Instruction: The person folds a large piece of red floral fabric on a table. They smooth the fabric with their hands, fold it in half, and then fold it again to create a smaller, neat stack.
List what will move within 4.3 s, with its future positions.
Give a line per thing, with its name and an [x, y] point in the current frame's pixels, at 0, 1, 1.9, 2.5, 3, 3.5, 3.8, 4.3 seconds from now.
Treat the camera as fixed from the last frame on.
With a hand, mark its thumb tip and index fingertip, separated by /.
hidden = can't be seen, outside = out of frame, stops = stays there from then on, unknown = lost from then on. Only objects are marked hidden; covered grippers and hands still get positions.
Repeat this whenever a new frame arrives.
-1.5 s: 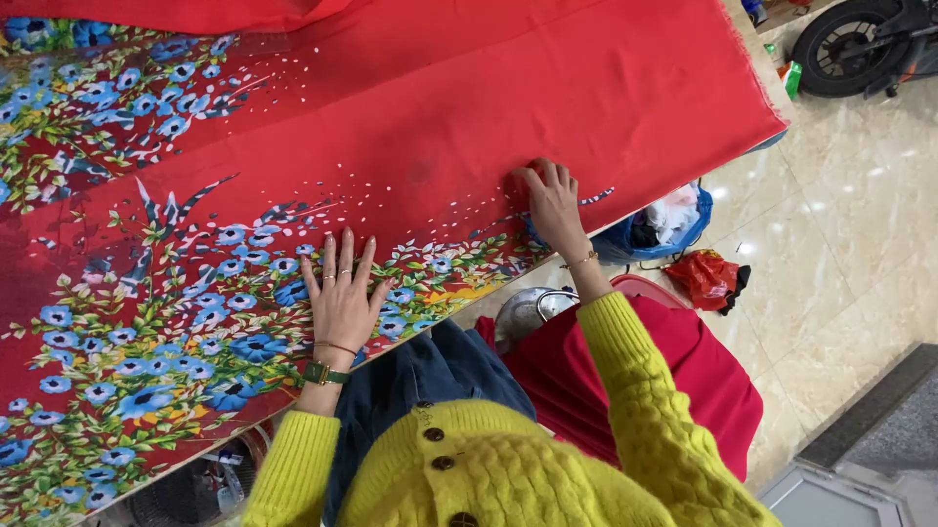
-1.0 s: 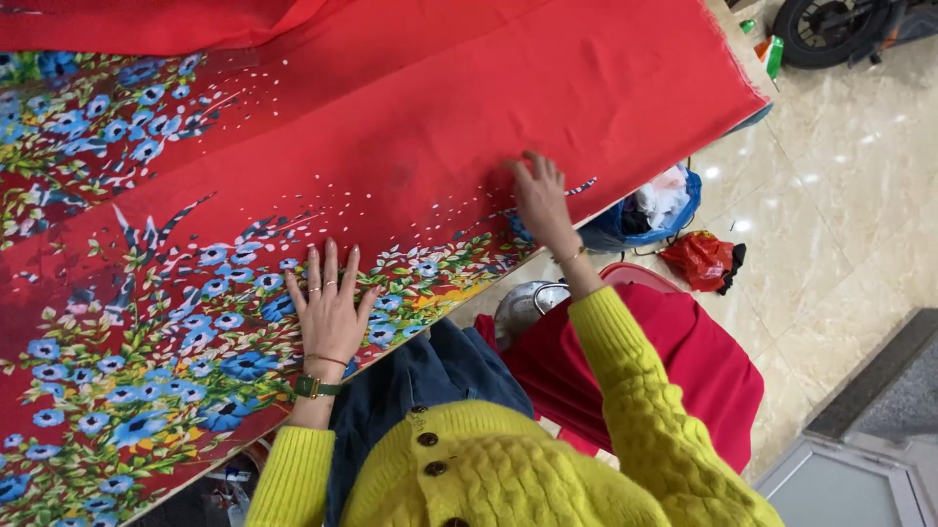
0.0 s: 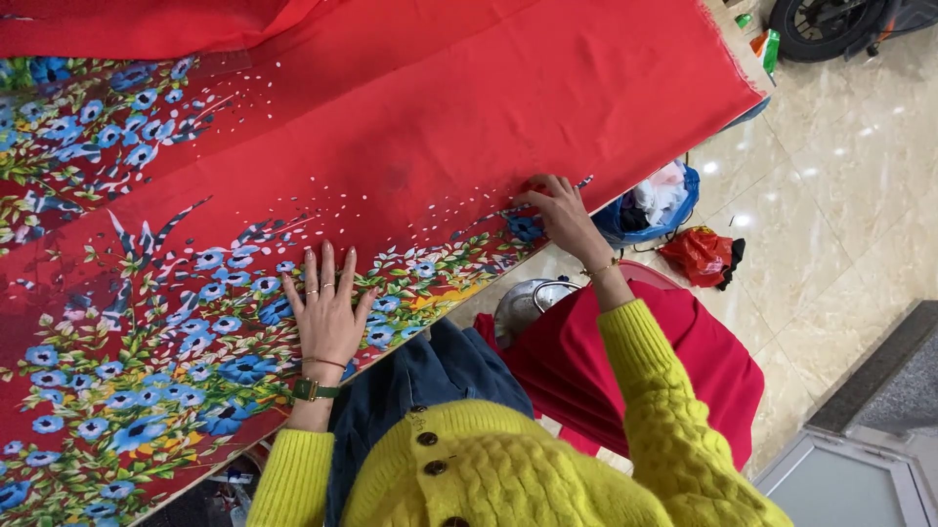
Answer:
red floral fabric: [330, 193] [328, 198] [328, 198] [328, 198] [373, 154] [375, 149] stops
left hand: [377, 288]/[352, 248] [372, 287]/[347, 246] [427, 259]/[413, 216] [543, 156]/[547, 121] [550, 160]/[553, 121] [553, 158]/[556, 121] [554, 158]/[557, 118] [568, 167]/[572, 127]
right hand: [543, 209]/[517, 203] [635, 187]/[649, 176] [572, 177]/[575, 146] [660, 214]/[655, 205] [646, 202]/[637, 190] stops

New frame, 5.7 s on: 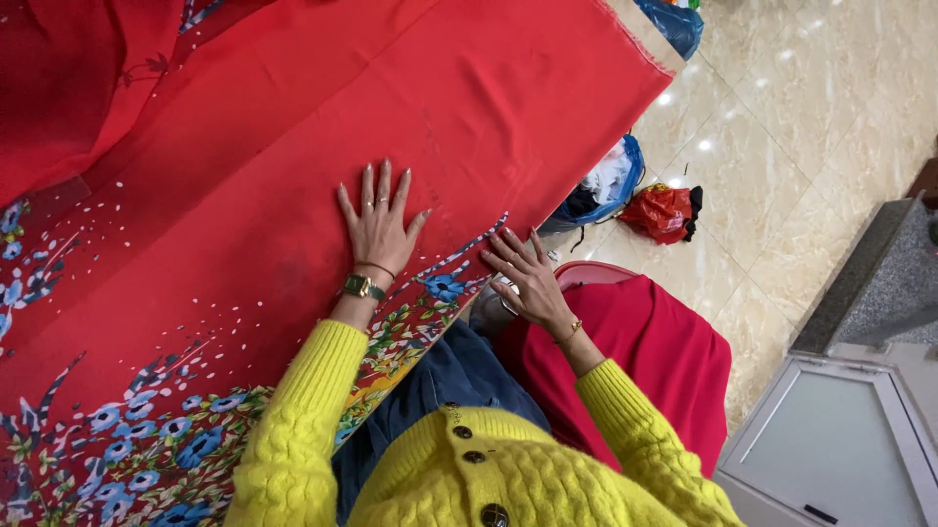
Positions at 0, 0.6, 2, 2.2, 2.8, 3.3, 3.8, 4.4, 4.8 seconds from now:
red floral fabric: [249, 252] [261, 260] [263, 285] [264, 285] [265, 298] [255, 288] [253, 287] [238, 309] [79, 376]
left hand: [428, 211]/[408, 171] [405, 229]/[375, 190] [429, 359]/[426, 329] [363, 411]/[358, 387] [330, 449]/[328, 430] [363, 402]/[349, 389] [410, 346]/[386, 332] [361, 403]/[338, 391] outside
right hand: [491, 285]/[479, 252] [488, 146]/[485, 119] [391, 169]/[370, 145] [417, 165]/[397, 147] [366, 314]/[340, 309] [290, 215]/[263, 210] [236, 163]/[186, 177] [192, 233]/[143, 236] [145, 461]/[86, 481]

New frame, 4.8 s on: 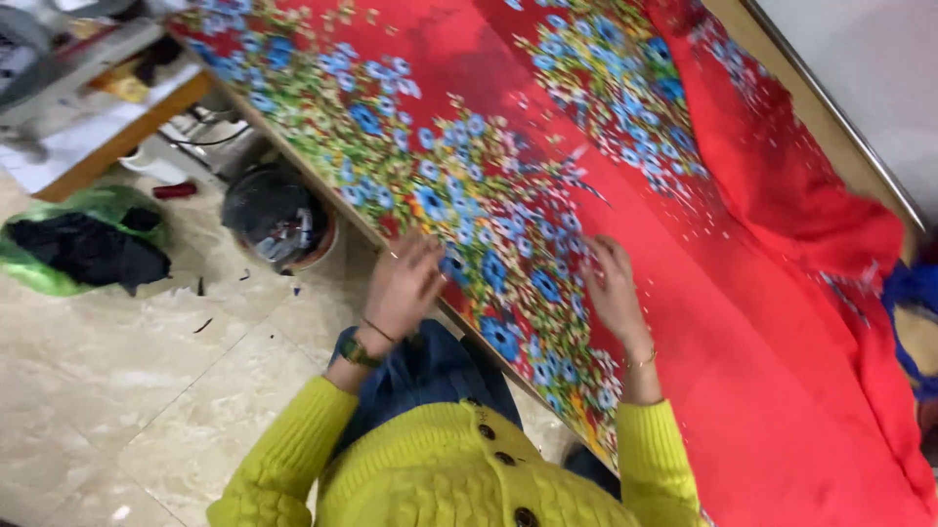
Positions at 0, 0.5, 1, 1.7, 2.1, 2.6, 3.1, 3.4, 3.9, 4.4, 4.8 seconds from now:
clear plastic ruler: hidden hidden hidden [647, 67] [645, 34] outside [497, 9] [450, 78] [197, 127] [317, 150] [331, 112]
left hand: [449, 277]/[446, 252] [275, 119]/[246, 81] [425, 257]/[431, 218] [443, 286]/[447, 243] [453, 277]/[458, 235] [430, 159]/[440, 100] [283, 99]/[267, 122] [277, 145]/[269, 148] [179, 78]/[163, 85] [282, 138]/[270, 129] [225, 113]/[204, 127]
right hand: [583, 269]/[582, 237] [493, 239]/[492, 212] [593, 226]/[596, 208] [684, 173]/[712, 162] [710, 140]/[710, 156] [438, 215]/[446, 200] [352, 108]/[359, 84] [335, 118]/[326, 105] [275, 145]/[279, 119] [335, 126]/[322, 118] [354, 94]/[353, 79]

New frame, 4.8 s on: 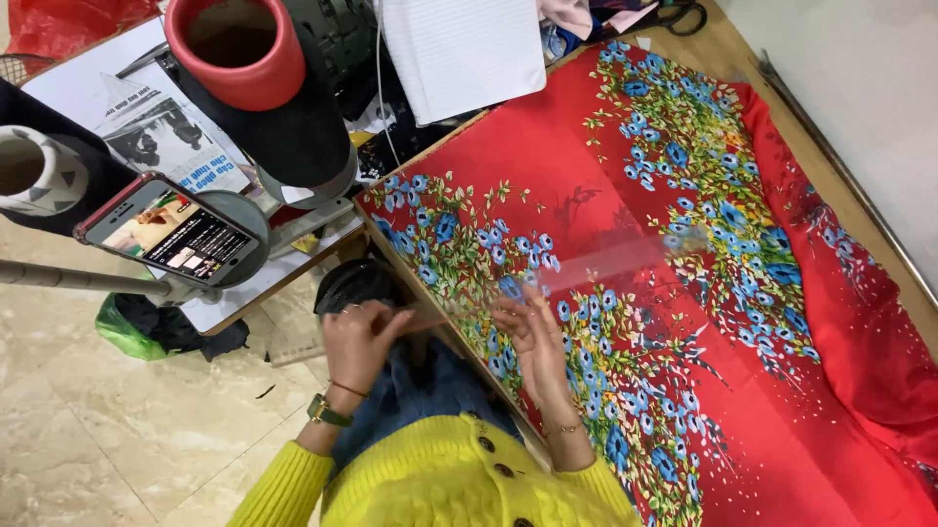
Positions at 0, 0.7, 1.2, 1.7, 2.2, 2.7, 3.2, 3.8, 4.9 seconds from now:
clear plastic ruler: [491, 299] [376, 252] [378, 243] [378, 238] [379, 238] [378, 236] [369, 243] stops
left hand: [413, 314]/[389, 321] [336, 270]/[324, 282] [327, 262]/[314, 280] [329, 262]/[315, 282] [328, 261]/[315, 280] [328, 257]/[315, 277] [318, 263]/[302, 287] [324, 267]/[305, 286] [338, 256]/[323, 273]
right hand: [533, 308]/[524, 284] [472, 345]/[463, 319] [469, 347]/[458, 323] [463, 347]/[453, 323] [463, 348]/[451, 324] [461, 348]/[449, 325] [457, 349]/[443, 327] stops

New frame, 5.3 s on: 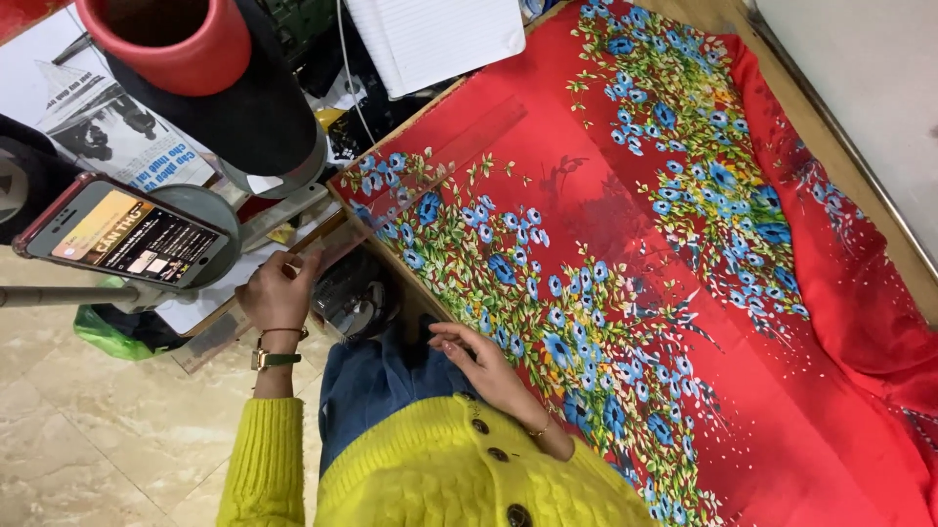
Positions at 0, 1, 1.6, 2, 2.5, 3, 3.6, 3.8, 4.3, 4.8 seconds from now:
red floral fabric: [674, 307] [674, 307] [674, 307] [674, 307] [674, 307] [674, 307] [674, 307] [674, 307] [649, 281] [650, 282]
clear plastic ruler: [353, 234] [353, 235] [352, 222] [489, 203] [717, 240] [678, 165] [690, 152] stops
left hand: [314, 251]/[301, 267] [320, 257]/[302, 274] [310, 253]/[297, 272] [402, 294]/[405, 290] [555, 324]/[560, 311] [483, 323]/[481, 309] [450, 274]/[443, 258] [448, 242]/[437, 221] [412, 238]/[393, 222] [414, 227]/[394, 213]
right hand: [446, 341]/[428, 325] [445, 344]/[430, 327] [463, 349]/[446, 329] [489, 342]/[489, 300] [740, 287]/[708, 260] [718, 208]/[720, 204] [671, 158]/[682, 141] [585, 116]/[581, 96] [574, 100]/[554, 75] [576, 100]/[553, 77]

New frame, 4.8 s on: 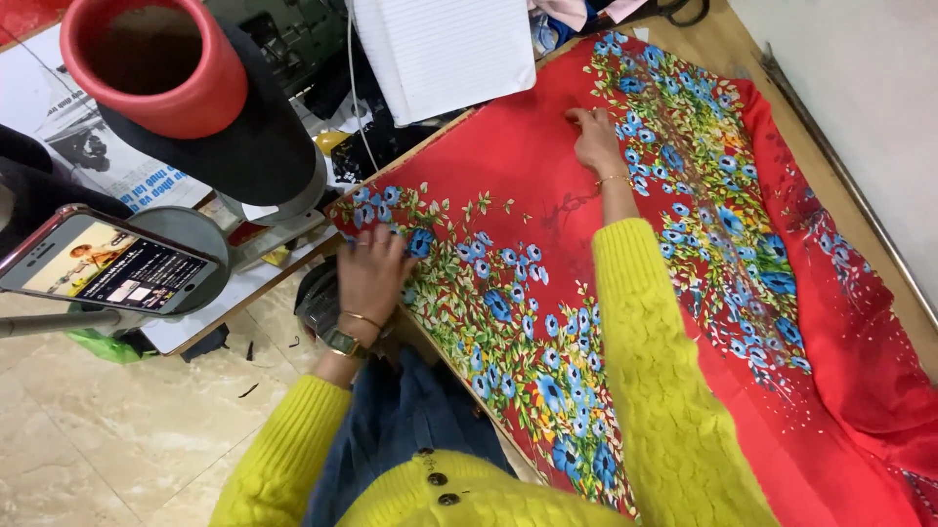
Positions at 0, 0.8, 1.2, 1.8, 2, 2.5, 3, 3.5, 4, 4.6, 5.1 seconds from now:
left hand: [414, 261]/[395, 246] [479, 384]/[471, 369] [486, 358]/[483, 331] [450, 333]/[440, 305] [436, 318]/[416, 299] [475, 347]/[467, 321] [505, 435]/[512, 408] [506, 439]/[513, 416] [548, 447]/[557, 426] [580, 490]/[597, 463] [586, 497]/[597, 474]
right hand: [586, 137]/[564, 112] [593, 141]/[577, 116] [625, 190]/[609, 164] [628, 190]/[609, 162] [627, 189]/[610, 162] [659, 208]/[644, 182] [690, 257]/[665, 232] [691, 259]/[667, 230] [717, 303]/[707, 281] [727, 309]/[707, 276] [726, 307]/[706, 276]

